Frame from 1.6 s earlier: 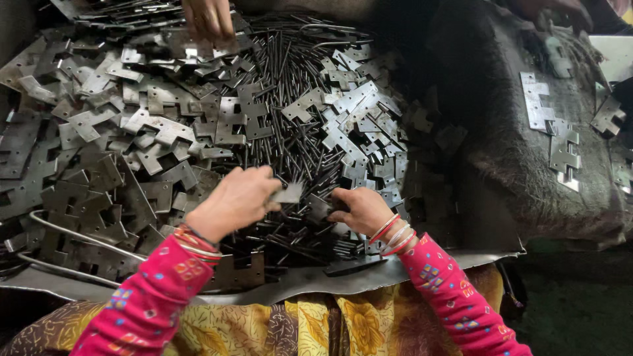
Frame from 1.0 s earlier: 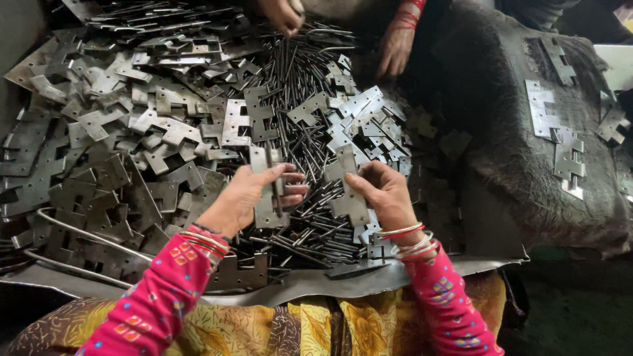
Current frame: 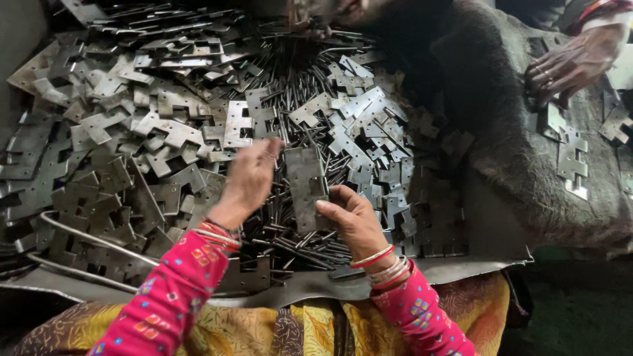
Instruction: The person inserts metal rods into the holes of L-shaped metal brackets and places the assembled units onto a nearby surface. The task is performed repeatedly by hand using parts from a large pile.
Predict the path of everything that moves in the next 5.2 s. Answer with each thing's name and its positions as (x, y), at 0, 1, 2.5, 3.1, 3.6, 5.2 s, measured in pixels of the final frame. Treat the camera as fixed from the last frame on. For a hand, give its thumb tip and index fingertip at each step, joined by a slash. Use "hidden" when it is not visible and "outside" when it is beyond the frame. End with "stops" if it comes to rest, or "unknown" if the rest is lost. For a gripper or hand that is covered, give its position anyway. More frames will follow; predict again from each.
large notched steel hinge leaf: (305, 190) (558, 123) (546, 112) (546, 112) (546, 112) hidden
small notched steel hinge leaf: (313, 190) (567, 125) (552, 113) (552, 113) (552, 113) hidden
large notched steel hinge leaf: (237, 124) (223, 143) (295, 177) (282, 188) (289, 199) outside
small notched steel hinge leaf: hidden hidden (368, 207) (348, 179) (298, 199) outside
thin steel rod: hidden hidden hidden (284, 186) (306, 187) hidden
left hand: (277, 144)/(279, 144) (208, 107)/(207, 114) (297, 183)/(288, 177) (287, 167)/(302, 171) (295, 175)/(314, 177) unknown
right hand: (321, 205)/(319, 196) (561, 127)/(571, 129) (361, 207)/(367, 198) (354, 179)/(352, 176) (312, 210)/(311, 194) (610, 194)/(630, 199)

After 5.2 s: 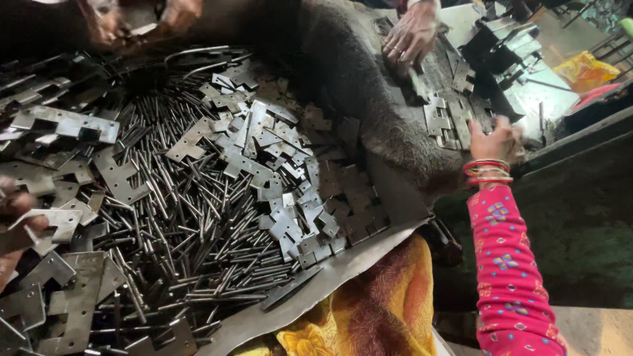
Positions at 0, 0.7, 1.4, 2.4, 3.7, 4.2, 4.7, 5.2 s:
large notched steel hinge leaf: (482, 119) (464, 123) stops
small notched steel hinge leaf: (488, 119) (468, 123) stops
large notched steel hinge leaf: hidden (152, 219) (157, 209) (190, 258) (222, 257) (406, 86) (394, 94) (394, 94)
small notched steel hinge leaf: hidden hidden (255, 238) (227, 263) (229, 253) (412, 84) (399, 93) (399, 93)
thin steel rod: hidden hidden hidden (206, 251) (249, 228) hidden hidden hidden
large notched steel hinge leaf: hidden hidden hidden hidden hidden (12, 211) (184, 216) (78, 210)
right hand: (472, 124)/(486, 123) (273, 186)/(279, 172) (265, 244)/(274, 227) (278, 239)/(266, 229) (258, 251)/(252, 241) (420, 85)/(427, 82) (291, 210)/(301, 197) (273, 238)/(283, 209)

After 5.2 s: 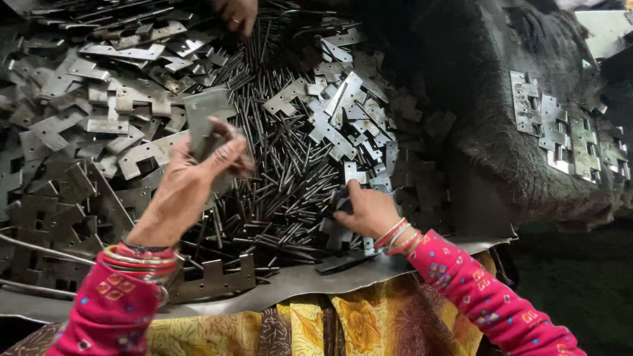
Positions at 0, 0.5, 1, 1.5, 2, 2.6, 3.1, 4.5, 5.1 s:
large notched steel hinge leaf: (211, 133) (259, 177) (277, 180) (224, 167) (256, 200) (410, 137) (532, 93) (523, 87) (523, 87)
small notched steel hinge leaf: hidden (314, 212) (333, 206) (327, 190) (265, 199) (420, 135) (540, 94) (530, 86) (530, 86)
thin steel rod: hidden hidden hidden (249, 183) (279, 195) hidden hidden hidden hidden
large notched steel hinge leaf: hidden hidden hidden hidden hidden hidden hidden (288, 225) (274, 201)
left hand: (245, 151)/(246, 140) (256, 195)/(245, 187) (278, 192)/(268, 184) (252, 156)/(263, 151) (262, 173)/(287, 177) (254, 260)/(246, 242) (246, 262)/(249, 253) (286, 237)/(274, 228) (267, 219)/(262, 211)
right hand: (336, 214)/(352, 191) (325, 219)/(327, 197) (331, 208)/(337, 191) (339, 180)/(335, 173) (299, 196)/(294, 188) (422, 154)/(421, 149) (526, 108)/(549, 104) (371, 152)/(373, 142) (346, 192)/(349, 181)

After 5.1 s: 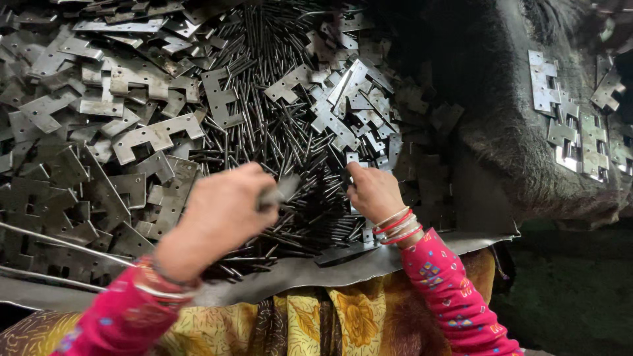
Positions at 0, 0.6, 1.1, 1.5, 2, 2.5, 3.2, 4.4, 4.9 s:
large notched steel hinge leaf: (280, 192) (240, 178) (253, 186) (288, 185) (294, 181) (525, 77) (540, 89) (540, 89) hidden
small notched steel hinge leaf: (350, 176) (334, 162) (261, 185) (297, 184) (303, 181) (535, 79) (547, 89) (547, 89) hidden
thin steel rod: hidden (263, 184) (277, 188) (306, 181) hidden hidden hidden hidden hidden
small notched steel hinge leaf: hidden hidden hidden hidden hidden hidden hidden (304, 97) (375, 71)
left hand: (271, 209)/(266, 201) (255, 158)/(269, 163) (255, 155)/(275, 165) (263, 155)/(273, 164) (206, 171)/(205, 162) (208, 178)/(180, 157) (236, 157)/(225, 109) (171, 177)/(140, 145) (97, 155)/(84, 124)
right hand: (351, 185)/(354, 174) (348, 173)/(347, 162) (293, 194)/(295, 178) (305, 198)/(299, 185) (310, 194)/(310, 183) (528, 92)/(536, 88) (359, 148)/(371, 140) (292, 113)/(310, 79) (359, 88)/(379, 56)

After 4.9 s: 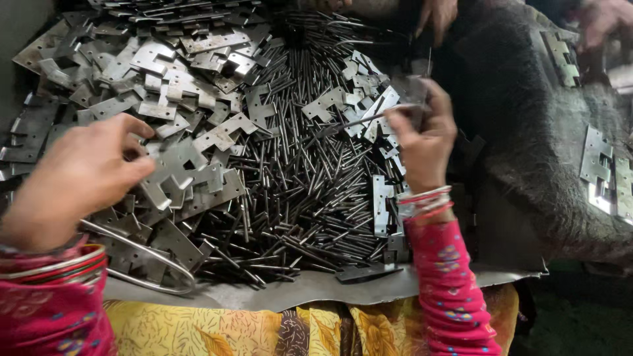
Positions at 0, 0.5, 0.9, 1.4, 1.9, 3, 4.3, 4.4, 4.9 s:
large notched steel hinge leaf: (170, 170) (264, 111) (307, 169) (315, 163) (465, 106) (578, 117) hidden hidden hidden
small notched steel hinge leaf: (411, 99) (372, 149) (310, 169) (324, 162) (475, 106) (585, 118) hidden hidden hidden
thin steel rod: (364, 120) (364, 157) (351, 157) (334, 157) hidden hidden hidden hidden hidden
large notched steel hinge leaf: hidden hidden hidden hidden hidden (262, 128) (226, 126) (213, 125) (269, 177)
small notched steel hinge leaf: hidden hidden hidden hidden hidden hidden (383, 122) (384, 126) (304, 154)
thin steel rod: hidden hidden hidden hidden hidden hidden (256, 171) (224, 153) (287, 188)
left hand: (150, 160)/(140, 132) (244, 157)/(253, 103) (312, 195)/(303, 172) (283, 161)/(279, 150) (214, 128)/(211, 126) (267, 137)/(272, 150) (248, 129)/(247, 129) (236, 116)/(241, 120) (255, 145)/(284, 155)
right hand: (392, 112)/(414, 84) (369, 141)/(360, 141) (328, 160)/(304, 166) (322, 176)/(317, 168) (476, 121)/(477, 120) (380, 149)/(388, 145) (381, 104)/(399, 83) (377, 106)/(387, 93) (323, 182)/(324, 173)

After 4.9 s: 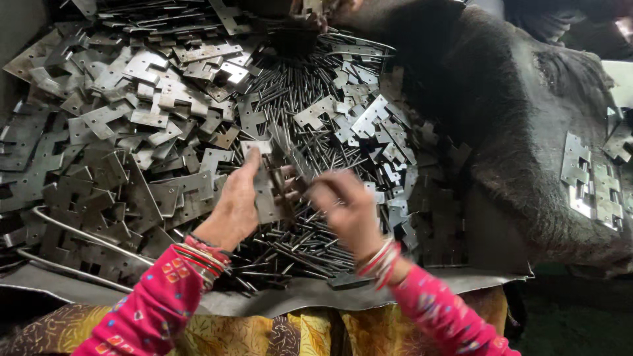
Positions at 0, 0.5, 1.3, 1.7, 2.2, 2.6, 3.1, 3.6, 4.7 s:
large notched steel hinge leaf: (263, 181) (287, 201) (417, 150) (559, 128) (560, 125) (560, 125) (560, 125) (560, 125) hidden
small notched steel hinge leaf: (295, 158) (295, 201) (426, 149) (570, 130) (568, 126) (568, 126) (568, 126) (568, 126) hidden
large notched steel hinge leaf: hidden hidden (221, 162) (189, 126) (310, 210) (304, 191) (295, 194) (313, 222) (297, 205)
left hand: (252, 151)/(279, 160) (289, 164)/(312, 174) (215, 143)/(217, 142) (219, 91)/(234, 94) (314, 213)/(319, 217) (293, 203)/(286, 192) (281, 205)/(283, 202) (308, 224)/(309, 219) (285, 174)/(312, 185)
right hand: (317, 187)/(318, 178) (309, 210)/(304, 193) (411, 170)/(409, 163) (565, 128)/(582, 127) (387, 165)/(402, 155) (378, 176)/(385, 177) (363, 228)/(344, 205) (362, 227)/(344, 216) (320, 205)/(320, 194)

